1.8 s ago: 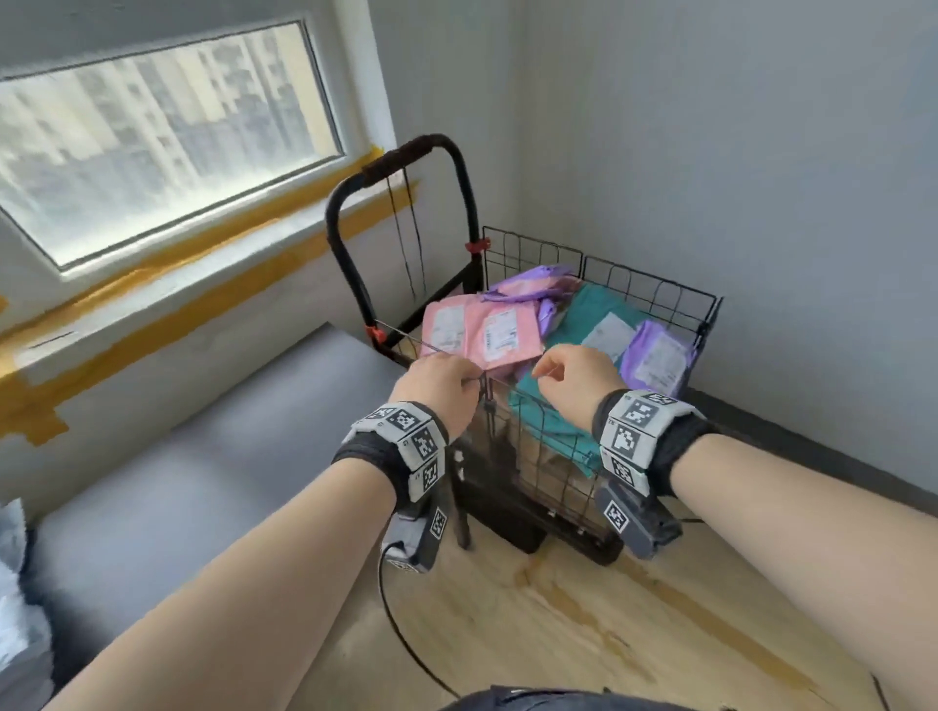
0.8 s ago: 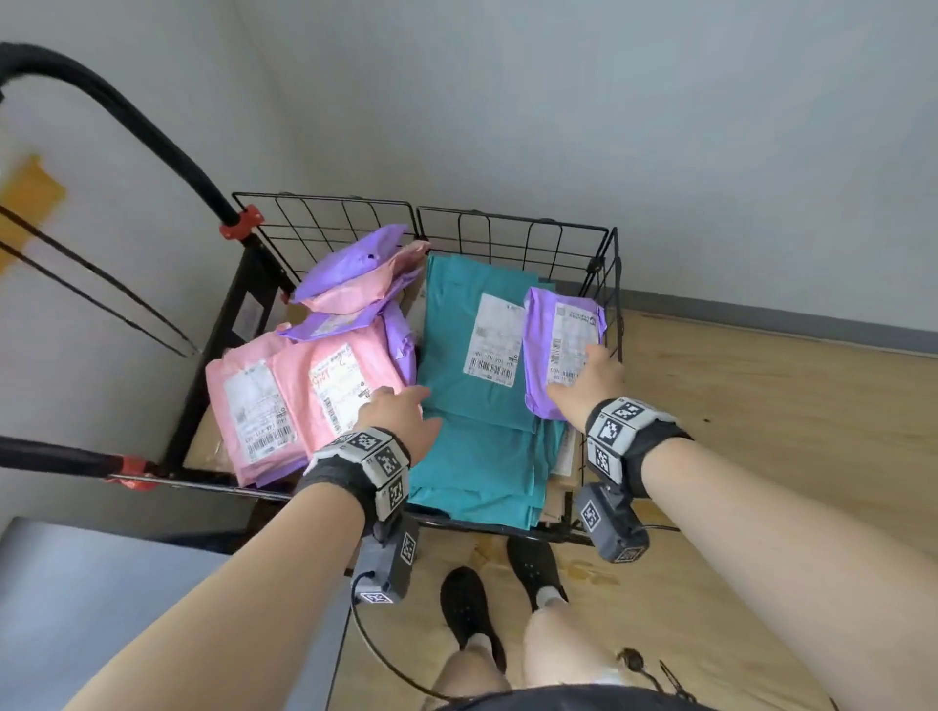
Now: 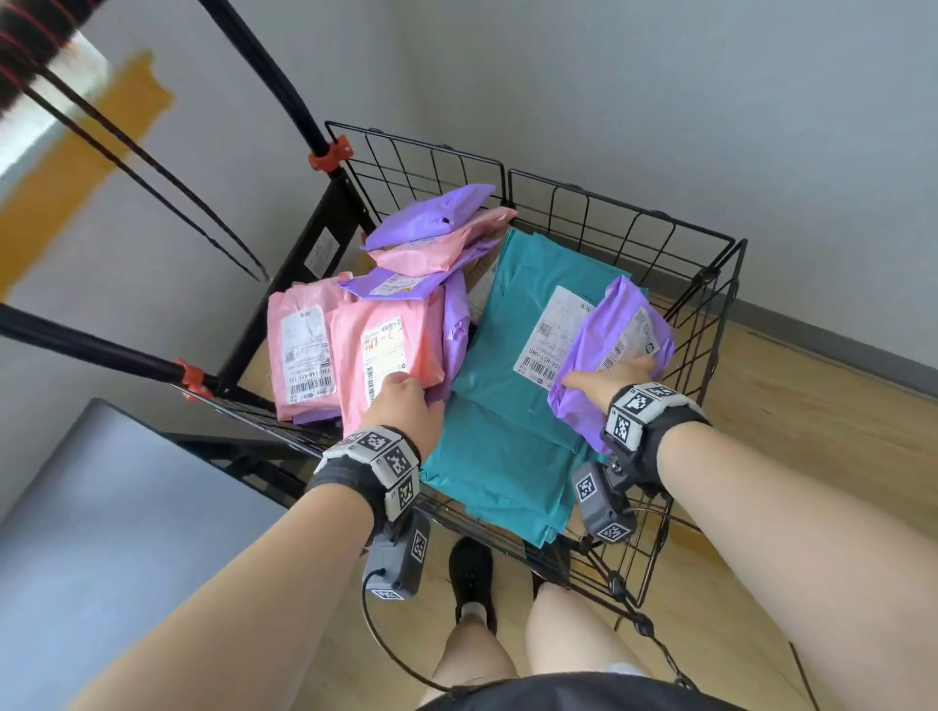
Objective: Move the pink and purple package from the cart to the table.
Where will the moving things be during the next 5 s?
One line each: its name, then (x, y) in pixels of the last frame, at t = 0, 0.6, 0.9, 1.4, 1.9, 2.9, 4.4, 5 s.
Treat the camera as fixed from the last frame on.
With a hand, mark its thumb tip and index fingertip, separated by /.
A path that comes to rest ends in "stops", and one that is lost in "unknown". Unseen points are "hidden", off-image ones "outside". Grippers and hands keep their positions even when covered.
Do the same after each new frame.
pink package with label: (387, 352) (363, 364) (168, 494) outside hidden outside outside outside
purple package with label: (613, 352) (523, 371) (361, 474) outside outside outside outside outside
left hand: (434, 396)/(421, 407) (370, 428)/(360, 395) (169, 620)/(165, 553) outside unknown
right hand: (567, 381)/(642, 364) (484, 380)/(559, 341) (354, 501)/(427, 405) outside outside outside outside outside

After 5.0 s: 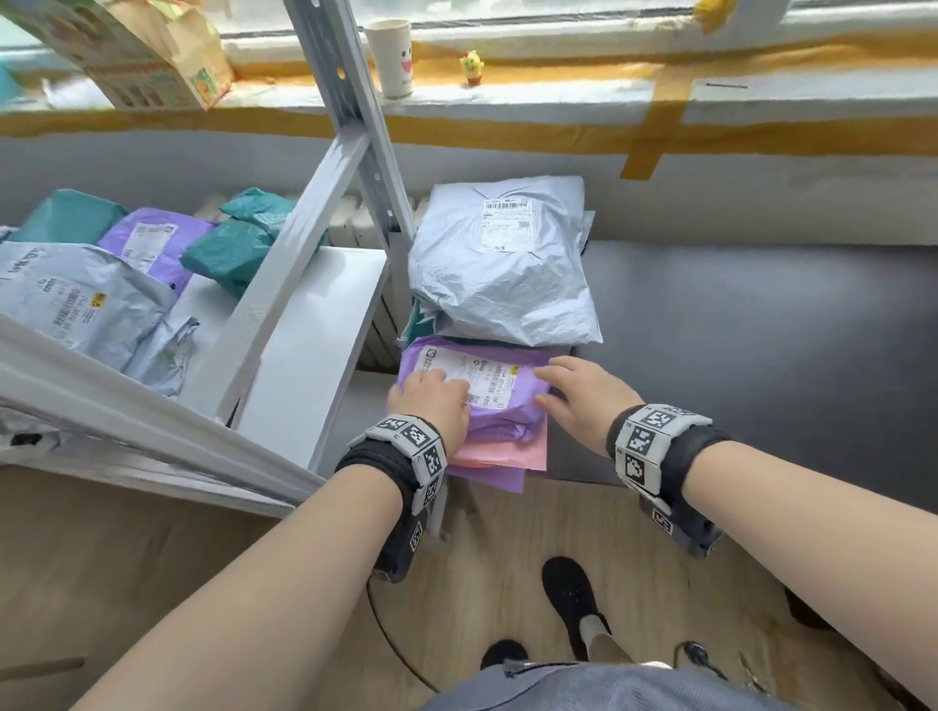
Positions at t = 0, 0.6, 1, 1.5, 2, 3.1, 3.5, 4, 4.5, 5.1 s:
crinkled pink package: hidden hidden hidden outside outside outside outside outside outside (649, 327)
padded purple package: hidden outside outside outside outside outside outside outside outside (923, 237)
left hand: (464, 401)/(464, 387) (736, 405)/(762, 363) outside outside outside outside outside outside outside (560, 340)/(552, 318)
right hand: (535, 393)/(531, 370) (844, 494)/(848, 434) outside outside outside outside outside outside outside (795, 244)/(815, 240)

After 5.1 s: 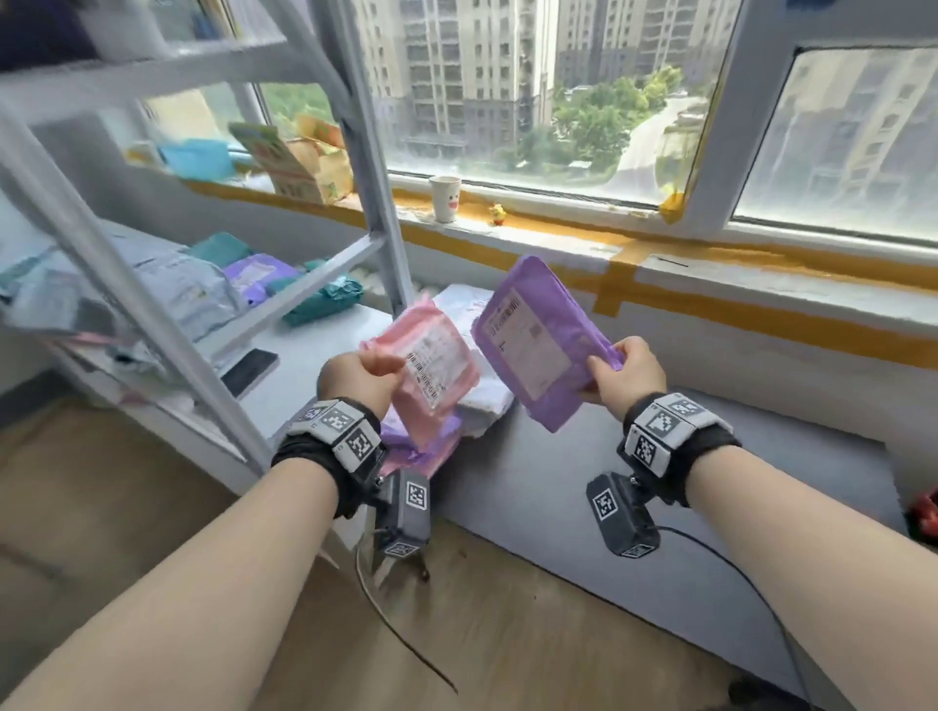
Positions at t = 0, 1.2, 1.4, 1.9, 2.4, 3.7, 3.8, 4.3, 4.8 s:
crinkled pink package: (427, 367) (345, 340) (351, 348) (408, 376) (420, 411) (426, 435) (425, 435) (423, 440) (425, 430)
padded purple package: (542, 340) (348, 398) (343, 398) (332, 420) stops
left hand: (401, 373)/(404, 360) (304, 353)/(306, 339) (304, 360)/(306, 346) (325, 362)/(336, 350) (369, 426)/(366, 400) (383, 453)/(386, 421) (385, 452)/(386, 422) (386, 450)/(386, 416) (381, 444)/(379, 409)
right hand: (584, 359)/(601, 359) (374, 456)/(392, 408) (369, 443)/(392, 409) (431, 377)/(448, 377) (415, 437)/(438, 426) (408, 458)/(416, 423) (409, 456)/(417, 424) (407, 454)/(436, 414) (408, 443)/(438, 407)

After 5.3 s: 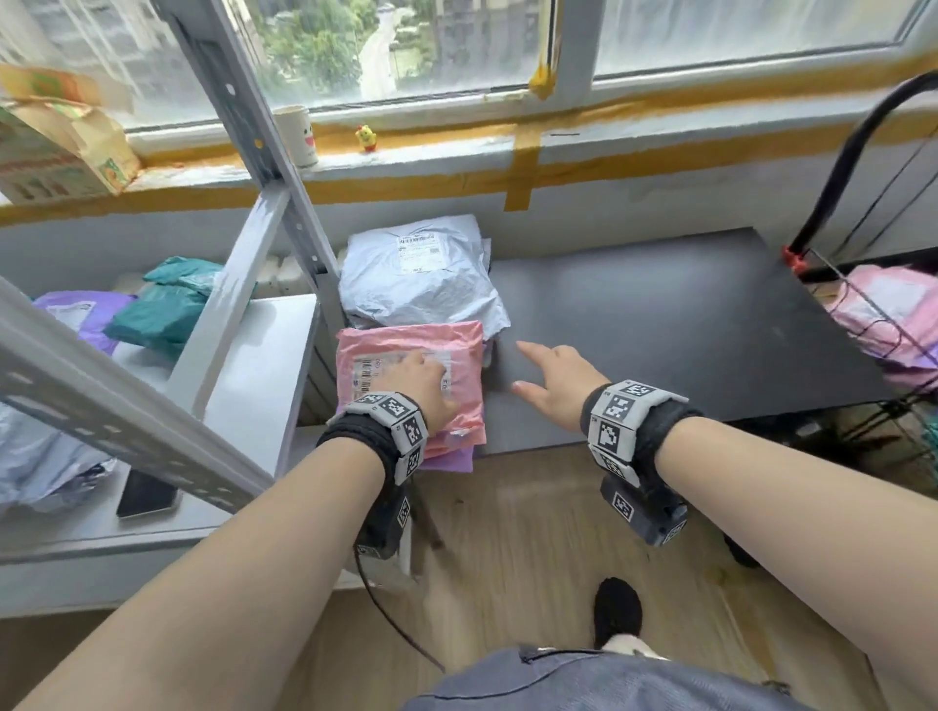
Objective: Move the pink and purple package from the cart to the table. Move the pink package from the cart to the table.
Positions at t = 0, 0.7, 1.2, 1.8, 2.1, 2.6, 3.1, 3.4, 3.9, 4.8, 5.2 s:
crinkled pink package: (412, 374) (413, 352) (417, 361) (416, 346) (428, 346) stops
pink package with large label: (888, 308) (888, 308) (888, 308) (888, 308) (888, 308) (888, 308) (888, 308) (888, 308) (877, 313) outside (937, 234)
left hand: (461, 400)/(438, 372) (385, 373)/(341, 351) (409, 377)/(400, 359) (407, 351)/(399, 316) (515, 308)/(509, 294) outside/(935, 261) outside outside (912, 282)/(883, 276) outside outside/(937, 202)
right hand: (513, 381)/(519, 342) (457, 368)/(469, 322) (438, 380)/(445, 356) (457, 356)/(465, 322) (572, 325)/(583, 301) outside outside outside outside outside outside

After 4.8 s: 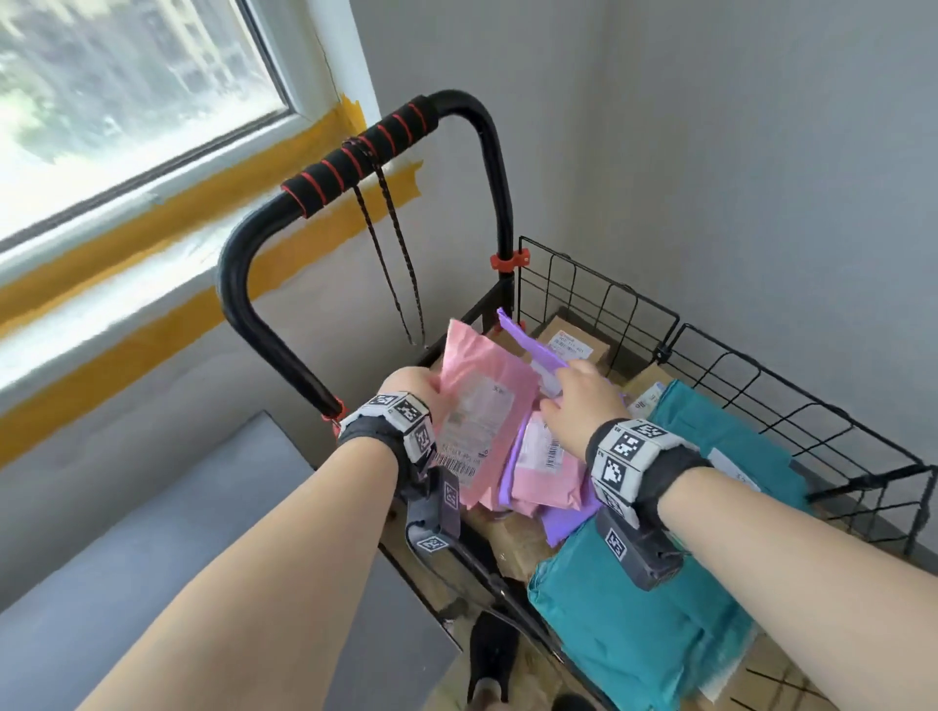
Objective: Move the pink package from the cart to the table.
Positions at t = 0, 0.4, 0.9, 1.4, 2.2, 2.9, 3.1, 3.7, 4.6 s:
pink package with large label: (478, 413) (365, 468) outside hidden outside outside outside outside outside
thin purple package: (533, 349) (414, 368) outside hidden outside stops
left hand: (451, 393)/(447, 406) (301, 469)/(305, 474) outside unknown
right hand: (548, 389)/(555, 374) (469, 445)/(458, 400) outside unknown

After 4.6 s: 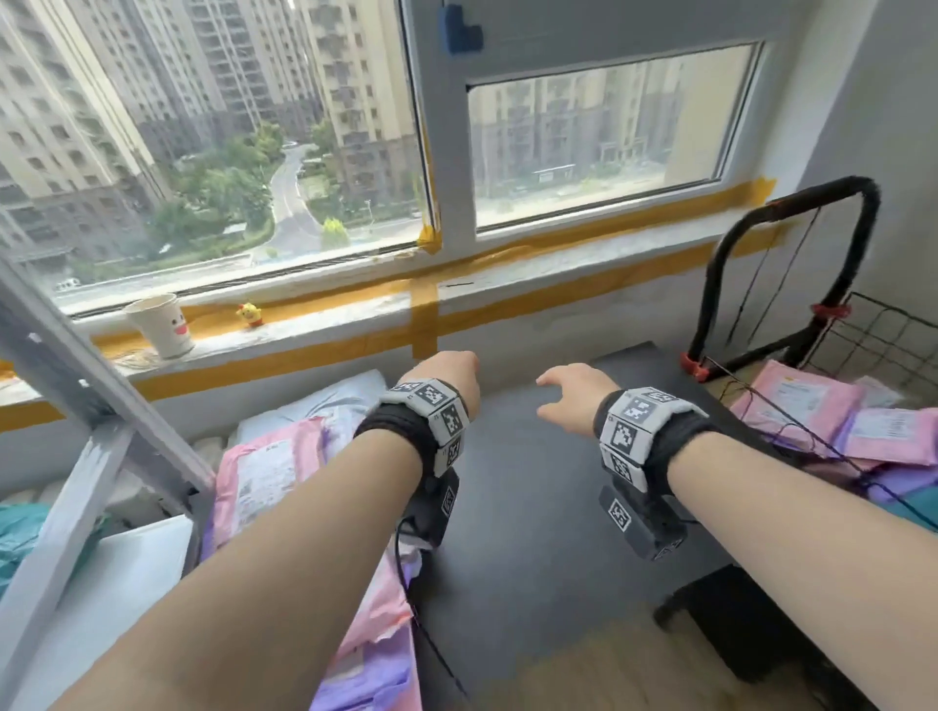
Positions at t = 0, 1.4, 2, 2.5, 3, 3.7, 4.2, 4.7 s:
flat pink package: (794, 405) (794, 405) (796, 402) (813, 408) (858, 349) (780, 367) (444, 489) (304, 557)
small pink package: (891, 432) (891, 432) (888, 426) (906, 427) outside (844, 344) (525, 414) (411, 437)
left hand: (462, 382)/(470, 374) (859, 362)/(850, 355) (781, 399)/(753, 392) (792, 404)/(772, 398) (838, 336)/(832, 340) (740, 364)/(734, 369) (393, 499)/(385, 498) (222, 570)/(219, 578)
right hand: (539, 406)/(535, 379) outside (897, 420)/(906, 393) (911, 420)/(927, 399) outside (870, 362)/(871, 314) (541, 439)/(547, 383) (424, 454)/(439, 391)

